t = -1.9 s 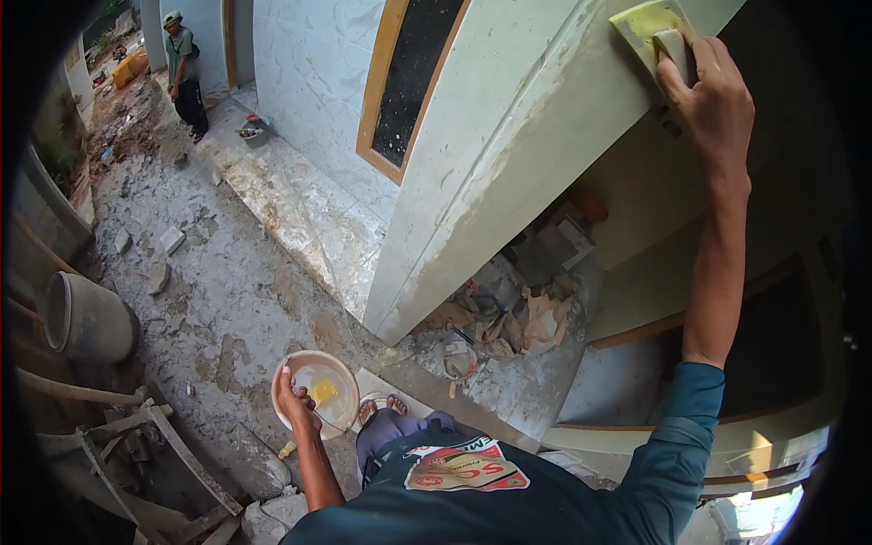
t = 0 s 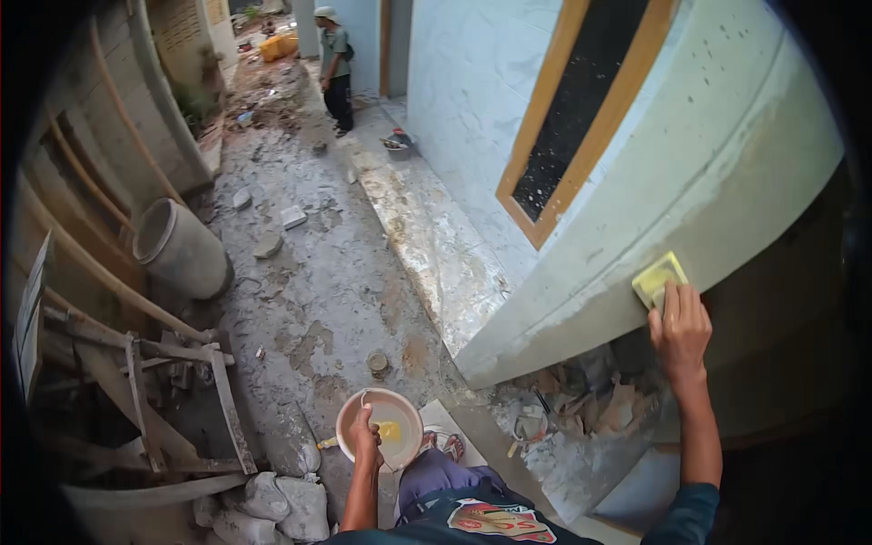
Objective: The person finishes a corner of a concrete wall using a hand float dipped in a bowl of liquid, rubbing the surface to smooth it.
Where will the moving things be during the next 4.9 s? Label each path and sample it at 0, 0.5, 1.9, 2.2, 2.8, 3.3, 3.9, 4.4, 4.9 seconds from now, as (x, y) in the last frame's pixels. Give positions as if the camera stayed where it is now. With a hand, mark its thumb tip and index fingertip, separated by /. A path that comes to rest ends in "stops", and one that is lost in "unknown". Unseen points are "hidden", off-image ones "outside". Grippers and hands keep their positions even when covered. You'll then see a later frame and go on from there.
yellow hand float: (662, 285) (760, 176) hidden (788, 221) (460, 362) (612, 300) hidden (764, 157) hidden
pinkish plastic bucket with wire handle: (379, 429) (377, 433) (391, 430) (398, 425) (465, 396) (505, 356) (482, 349) (463, 344) (444, 381)
left hand: (355, 406)/(363, 414) (371, 404)/(378, 417) (390, 396)/(393, 404) (406, 389)/(410, 399) (497, 359)/(497, 362) (504, 321)/(513, 334) (467, 330)/(462, 353) (451, 337)/(448, 364) (446, 342)/(451, 368)
right hand: (669, 294)/(679, 268) (757, 200)/(763, 170) unknown

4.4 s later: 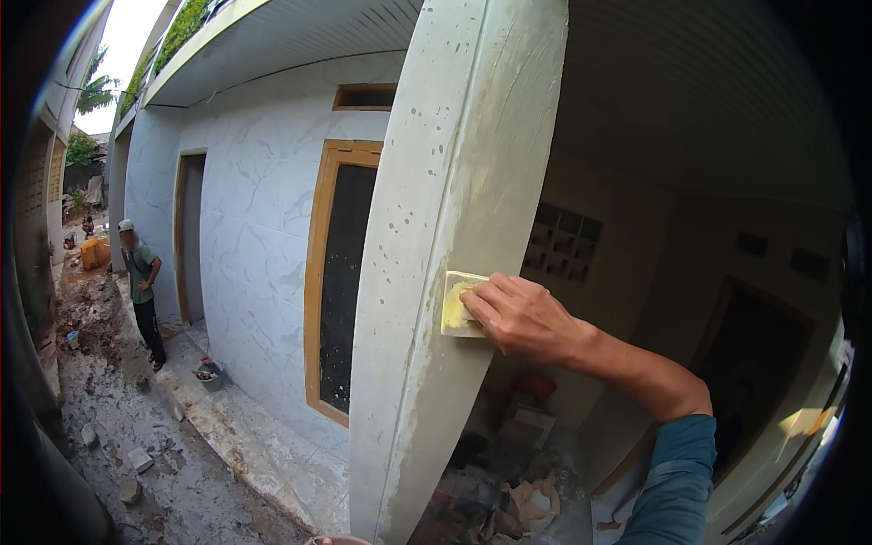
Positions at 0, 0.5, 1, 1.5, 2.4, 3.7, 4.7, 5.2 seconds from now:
yellow hand float: (467, 305) (481, 179) (439, 446) outside hidden hidden (530, 220) (452, 461)
pinkish plastic bucket with wire handle: (338, 541) outside outside outside outside outside outside outside
left hand: (325, 540)/outside (324, 544)/outside outside (330, 538)/outside (386, 538)/outside (406, 542)/outside outside outside
right hand: (485, 308)/(473, 291) (499, 180)/(498, 157) (450, 456)/(449, 431) (393, 540)/(383, 534) outside outside (548, 210)/(550, 195) (459, 454)/(461, 445)

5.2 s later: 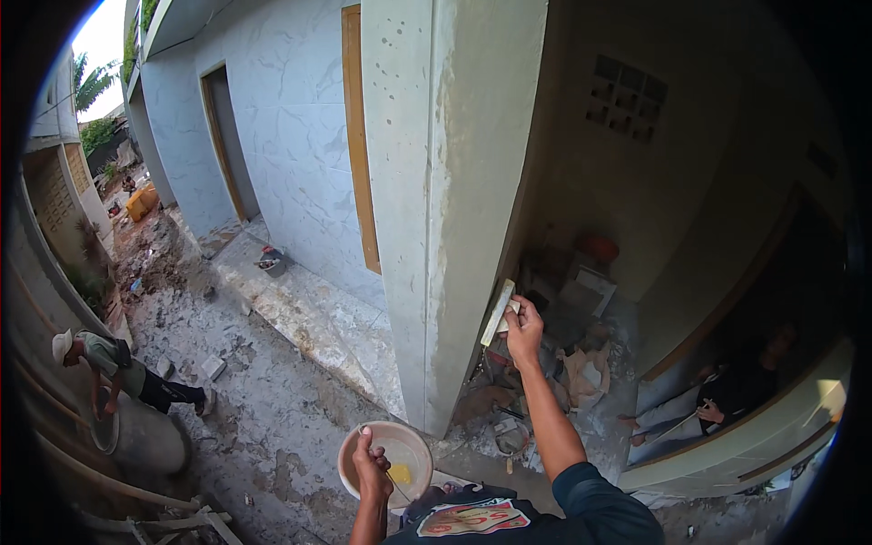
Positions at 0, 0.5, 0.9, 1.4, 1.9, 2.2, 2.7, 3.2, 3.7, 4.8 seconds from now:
yellow hand float: (500, 313) (511, 244) (505, 293) (514, 196) (468, 367) (501, 319) (486, 60) (449, 308) (460, 186) (491, 193)
pinkish plastic bucket with wire handle: (386, 463) (380, 469) (367, 477) (364, 469) (366, 475) (378, 467) (384, 466) (375, 483) (367, 479) (372, 489)
left hand: (365, 426)/(371, 436) (339, 442)/(352, 451) (327, 442)/(338, 453) (308, 444)/(328, 455) (308, 446)/(329, 460) (324, 441)/(345, 453) (358, 438)/(365, 440) (347, 457)/(356, 460) (341, 458)/(350, 459) (349, 471)/(361, 476)
right hand: (507, 305)/(510, 295) (522, 232)/(525, 220) (514, 287)/(517, 276) (528, 188)/(532, 175) (476, 362)/(478, 354) (509, 313)/(514, 302) (510, 55)/(514, 33) (464, 320)/(459, 301) (474, 198)/(473, 183) (510, 212)/(496, 185)

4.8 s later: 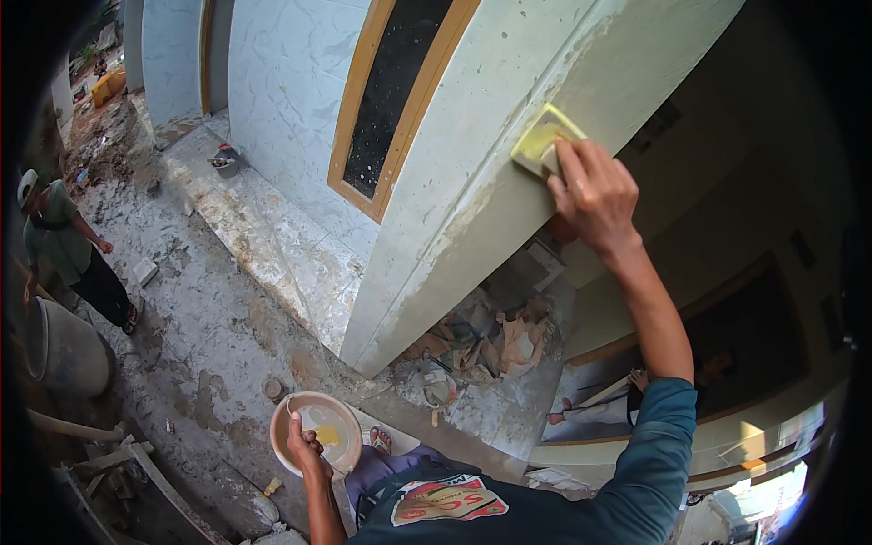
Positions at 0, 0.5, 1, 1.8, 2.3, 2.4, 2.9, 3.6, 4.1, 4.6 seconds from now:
yellow hand float: (550, 144) (499, 176) (385, 348) (432, 333) (518, 233) (507, 259) (549, 121) (492, 255) (553, 125) (510, 224)
pinkish plastic bucket with wire handle: (316, 435) (315, 439) (318, 444) (398, 382) (356, 404) (349, 411) (325, 423) (325, 430) (322, 432) (318, 434)
left hand: (292, 411)/(304, 418) (292, 420)/(303, 426) (313, 421)/(318, 431) (397, 348)/(401, 356) (360, 367)/(361, 376) (348, 372)/(352, 380) (317, 392)/(322, 400) (316, 403)/(324, 411) (316, 406)/(323, 416) (311, 410)/(318, 420)
right hand: (560, 170)/(562, 139) (508, 191)/(512, 165) (394, 353)/(394, 342) (442, 345)/(445, 327) (511, 246)/(510, 228) (501, 268)/(498, 253) (561, 135)/(572, 117) (485, 263)/(481, 244) (565, 135)/(573, 111) (519, 242)/(523, 215)

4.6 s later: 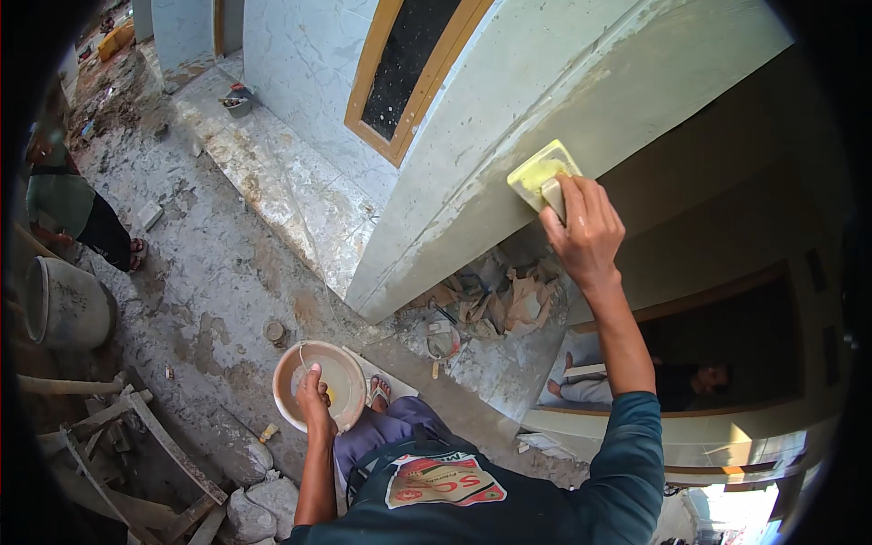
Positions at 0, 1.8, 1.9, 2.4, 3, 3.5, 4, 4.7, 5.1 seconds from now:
yellow hand float: (548, 181) (594, 171) (600, 163) (422, 294) (492, 259) (469, 261) (420, 298) (467, 261) (431, 289)
pinkish plastic bucket with wire handle: (319, 387) (303, 392) (304, 392) (318, 390) (312, 397) (311, 388) (309, 396) (300, 407) (304, 398)
left hand: (313, 362)/(320, 372) (284, 370)/(291, 376) (285, 370)/(292, 376) (290, 394)/(299, 393) (287, 393)/(297, 397) (287, 385)/(295, 387) (279, 402)/(288, 403) (273, 405)/(281, 409) (272, 404)/(280, 404)
right hand: (555, 201)/(564, 173) (591, 197)/(599, 176) (600, 185)/(608, 163) (419, 301)/(419, 289) (489, 280)/(495, 253) (477, 279)/(480, 254) (415, 303)/(414, 290) (464, 280)/(465, 259) (429, 303)/(430, 288)

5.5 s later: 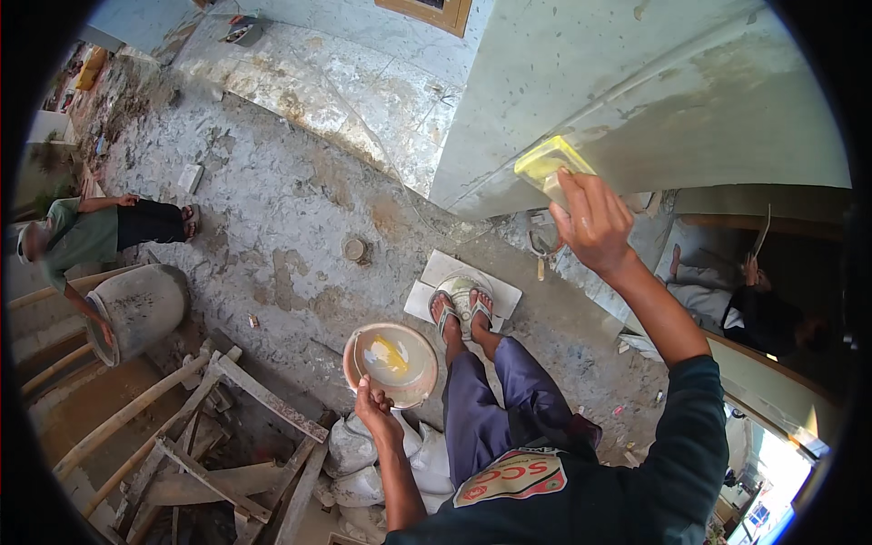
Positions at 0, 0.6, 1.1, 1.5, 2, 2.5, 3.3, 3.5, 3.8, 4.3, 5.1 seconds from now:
yellow hand float: (556, 169) (544, 235) (700, 136) (532, 188) (753, 41) hidden hidden hidden hidden (632, 136) (665, 141)
pinkish plastic bucket with wire handle: (390, 365) (389, 383) (368, 369) (364, 379) (365, 371) (383, 342) (369, 329) (377, 317) (386, 325) (374, 344) (381, 358)
left hand: (359, 379)/(370, 375) (349, 391)/(361, 386) (311, 377)/(327, 372) (296, 383)/(316, 383) (299, 348)/(319, 350) (322, 311)/(343, 325) (331, 305)/(348, 310) (348, 300)/(363, 314) (336, 297)/(349, 288) (331, 311)/(348, 311) (336, 334)/(351, 323)
right hand: (564, 199)/(565, 169) (552, 250)/(560, 230) (708, 151)/(713, 127) (539, 182)/(537, 174) unknown

